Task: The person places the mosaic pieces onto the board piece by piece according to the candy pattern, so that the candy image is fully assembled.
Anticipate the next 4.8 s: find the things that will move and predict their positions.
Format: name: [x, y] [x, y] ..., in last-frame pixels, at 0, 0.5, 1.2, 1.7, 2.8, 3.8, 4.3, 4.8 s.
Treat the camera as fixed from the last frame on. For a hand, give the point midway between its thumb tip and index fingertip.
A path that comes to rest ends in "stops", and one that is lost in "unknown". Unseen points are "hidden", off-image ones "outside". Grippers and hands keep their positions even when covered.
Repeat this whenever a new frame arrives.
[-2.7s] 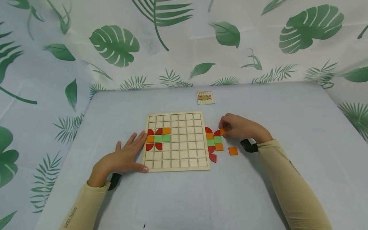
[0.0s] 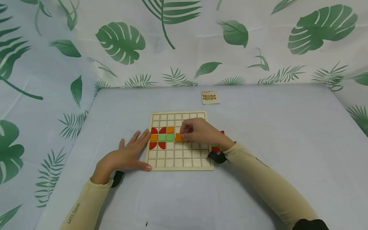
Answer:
orange square tile: [179, 137] [171, 142] [170, 145] stops
right hand: [188, 136] [180, 140] [178, 142] [178, 144] [199, 148] [236, 146] [239, 153] [241, 153]

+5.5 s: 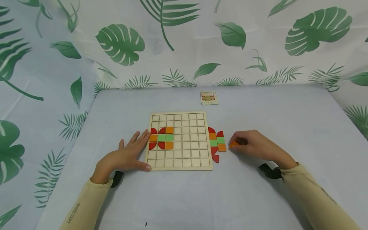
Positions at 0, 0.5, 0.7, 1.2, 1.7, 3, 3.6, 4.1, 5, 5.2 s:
orange square tile: [233, 144] [221, 140] [217, 138] [203, 135] [194, 130] [178, 128] stops
right hand: [237, 148] [226, 141] [223, 140] [210, 136] [202, 130] [186, 127] [184, 128] [186, 128] [225, 130] [229, 133]

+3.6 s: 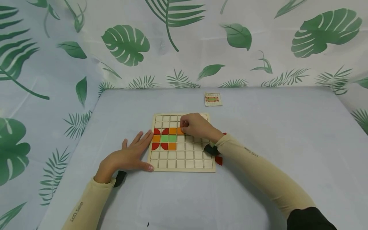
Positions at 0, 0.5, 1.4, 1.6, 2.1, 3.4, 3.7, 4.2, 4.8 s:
green square tile: [225, 142] [225, 142] [225, 142] [225, 142] [224, 142] [220, 136] [208, 135] [195, 134] [184, 136]
right hand: [188, 129] [189, 129] [229, 132] [233, 135] [231, 138] [228, 136] [217, 134] [203, 133] [193, 134]

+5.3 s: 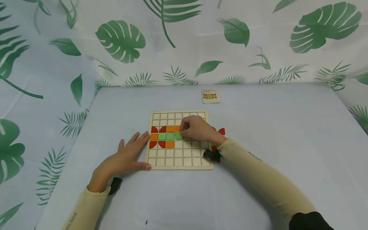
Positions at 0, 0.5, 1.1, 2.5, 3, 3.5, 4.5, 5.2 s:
orange square tile: [223, 147] [223, 147] [223, 147] [223, 147] [224, 147] [222, 143] [199, 143] [184, 143]
right hand: [187, 134] [188, 134] [188, 136] [228, 144] [230, 147] [228, 143] [206, 141] [192, 141]

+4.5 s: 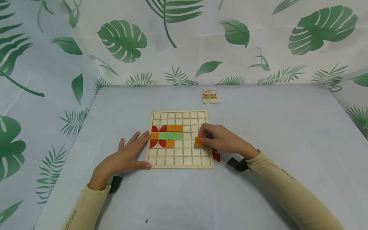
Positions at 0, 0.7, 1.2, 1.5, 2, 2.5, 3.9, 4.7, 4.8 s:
orange square tile: [199, 142] [185, 142] [179, 143] stops
right hand: [207, 140] [192, 140] [186, 141] [186, 141] [185, 141] [186, 142] [221, 125] [228, 132] [229, 132]

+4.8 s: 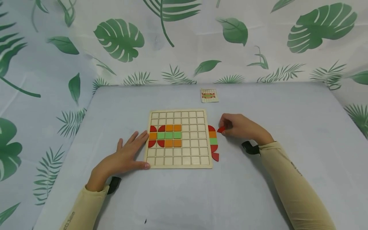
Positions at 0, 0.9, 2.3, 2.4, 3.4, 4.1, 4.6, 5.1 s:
red quarter-circle tile: [221, 130] [214, 123] [186, 127] stops
right hand: [227, 131] [221, 124] [194, 126] [193, 126] [193, 127] [200, 129] [213, 138] [223, 153]

